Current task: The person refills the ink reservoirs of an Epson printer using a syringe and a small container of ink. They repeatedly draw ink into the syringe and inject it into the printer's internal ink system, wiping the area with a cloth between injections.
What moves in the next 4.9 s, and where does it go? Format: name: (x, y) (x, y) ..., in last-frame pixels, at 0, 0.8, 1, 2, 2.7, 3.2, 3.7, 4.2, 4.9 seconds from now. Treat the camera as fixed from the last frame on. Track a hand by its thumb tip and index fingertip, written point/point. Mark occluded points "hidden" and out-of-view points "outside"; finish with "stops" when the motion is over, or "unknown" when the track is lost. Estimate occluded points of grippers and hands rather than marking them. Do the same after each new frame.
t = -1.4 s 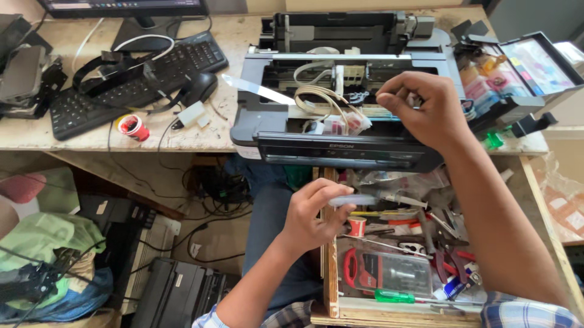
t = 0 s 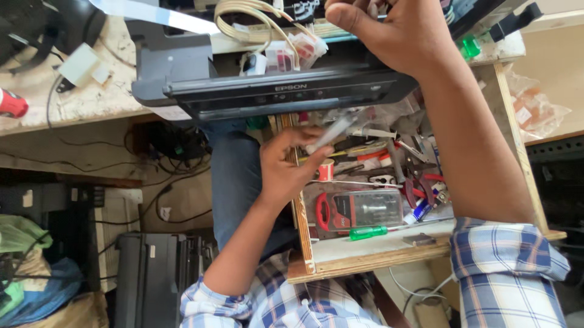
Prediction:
white power adapter: (78, 65) (78, 65) (78, 65) (68, 80) hidden hidden hidden hidden hidden
ink damper with yellow-orange ink: (308, 48) (308, 48) (308, 48) (308, 48) (308, 48) (308, 48) (308, 48) (310, 50) (301, 14)
bundle of cream ink tubes: (246, 18) (246, 18) (246, 18) (246, 18) (246, 18) (246, 18) (246, 18) (274, 23) (258, 10)
left hand: (333, 149)/(319, 140) (340, 143)/(334, 126) (303, 136)/(294, 141) (117, 105)/(117, 89) (227, 158)/(233, 155) (344, 152)/(347, 149) (353, 160)/(366, 153) (271, 7)/(261, 13) outside

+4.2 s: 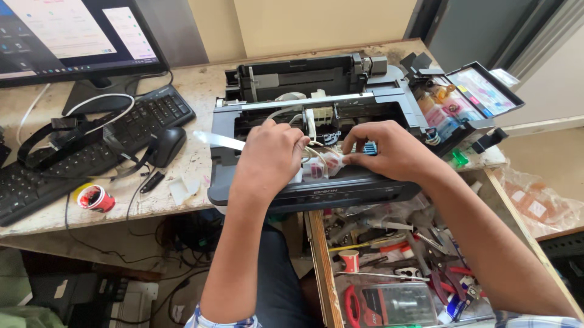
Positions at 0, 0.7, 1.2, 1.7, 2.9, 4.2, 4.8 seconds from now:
ink damper with yellow-orange ink: (332, 163) (326, 141) (304, 99) (313, 109) (316, 115) (323, 102) (305, 127)
ink damper with magenta ink: (314, 169) (310, 168) (306, 166) (304, 151) (308, 165) stops
bundle of cream ink tubes: (308, 149) (298, 141) (292, 138) (294, 126) (294, 139) stops
left hand: (308, 140)/(300, 143) (288, 133)/(286, 131) (283, 126)/(280, 112) (279, 140)/(281, 107) (292, 147)/(295, 116) (290, 148)/(291, 137) (292, 145)/(296, 130)
right hand: (346, 161)/(347, 150) (344, 142)/(345, 132) (308, 86)/(304, 74) (305, 89)/(306, 79) (307, 100)/(305, 95) (323, 82)/(316, 80) (302, 111)/(298, 110)

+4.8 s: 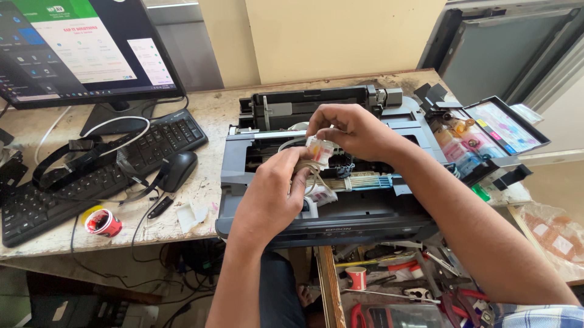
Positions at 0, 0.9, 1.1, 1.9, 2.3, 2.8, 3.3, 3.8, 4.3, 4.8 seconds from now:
ink damper with yellow-orange ink: (318, 151) (320, 169) (314, 166) (312, 170) (310, 171) (348, 131) (327, 153) (344, 131) (347, 128) (344, 133)
bundle of cream ink tubes: (310, 170) (307, 176) (301, 172) (302, 169) (305, 156) (307, 161) (311, 169) stops
left hand: (306, 173)/(311, 157) (298, 163)/(303, 154) (288, 158)/(290, 148) (294, 159)/(295, 146) (292, 159)/(293, 147) (302, 164)/(302, 151) (305, 171)/(308, 153) (301, 170)/(306, 152) (298, 169)/(303, 152) (296, 170)/(300, 154)
right hand: (317, 136)/(313, 134) (313, 157)/(298, 152) (315, 172)/(314, 151) (313, 169)/(304, 158) (320, 152)/(323, 151) (337, 141)/(322, 130) (351, 151)/(323, 139) (347, 144)/(335, 133) (347, 142)/(336, 131) (344, 132)/(332, 105)

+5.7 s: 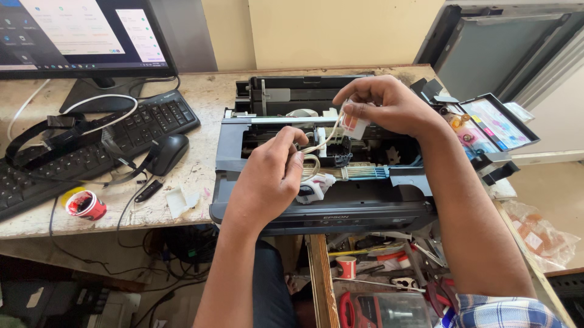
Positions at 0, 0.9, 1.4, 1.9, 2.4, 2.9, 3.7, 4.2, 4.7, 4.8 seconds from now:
ink damper with yellow-orange ink: (353, 122) (328, 111) (331, 110) (345, 117) (343, 127) (347, 124) (337, 117) (337, 122) (340, 117) (341, 117)
right hand: (343, 110)/(336, 104) (337, 112)/(332, 96) (347, 112)/(341, 86) (354, 120)/(341, 111) (354, 98)/(341, 115) (350, 98)/(340, 115) (342, 103)/(342, 102) (343, 118)/(334, 106) (347, 111)/(333, 99) (346, 111)/(333, 100)

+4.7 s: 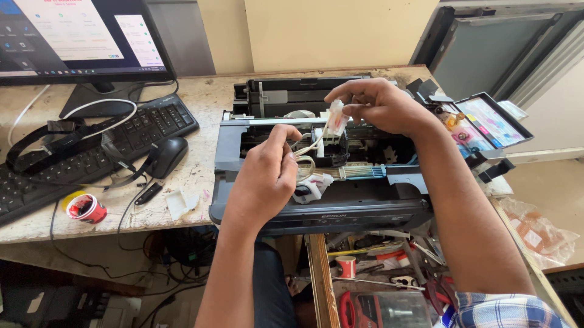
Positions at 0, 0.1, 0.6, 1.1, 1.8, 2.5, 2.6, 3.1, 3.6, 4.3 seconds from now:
ink damper with yellow-orange ink: (337, 118) (338, 118) (336, 123) (333, 135) (323, 142) stops
bundle of cream ink tubes: (304, 159) (305, 159) (316, 166) (314, 163) (308, 160) (308, 160) (309, 160) (309, 160) (309, 161) (306, 155)
left hand: (290, 157)/(295, 138) (291, 157)/(296, 139) (312, 169)/(318, 147) (305, 161)/(310, 141) (296, 157)/(301, 137) (296, 157)/(301, 137) (296, 157)/(301, 137) (297, 158)/(303, 138) (297, 160)/(303, 139) (291, 148)/(294, 135)
right hand: (343, 112)/(329, 100) (343, 112)/(329, 102) (344, 116)/(334, 110) (350, 127)/(326, 122) (342, 144)/(319, 127) (334, 132)/(317, 125) (333, 131)/(318, 124) (335, 136)/(317, 126) (347, 129)/(325, 127) (335, 169)/(328, 161)

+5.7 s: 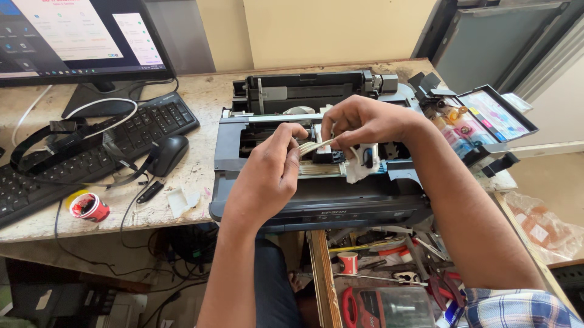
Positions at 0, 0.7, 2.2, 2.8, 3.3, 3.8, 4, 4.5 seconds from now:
ink damper with magenta ink: (356, 170) (379, 161) (359, 123) (352, 151) (345, 151) (346, 165) (309, 186) (305, 187)
ink damper with cyan ink: (367, 157) hidden (309, 129) (315, 127) (314, 127) (320, 125) (339, 134) (343, 188)
right hand: (333, 149)/(326, 145) (341, 169)/(331, 160) (346, 112)/(346, 100) (339, 147)/(338, 136) (328, 146)/(313, 128) (329, 120)/(321, 113) (336, 121)/(328, 114) (339, 176)/(331, 172)

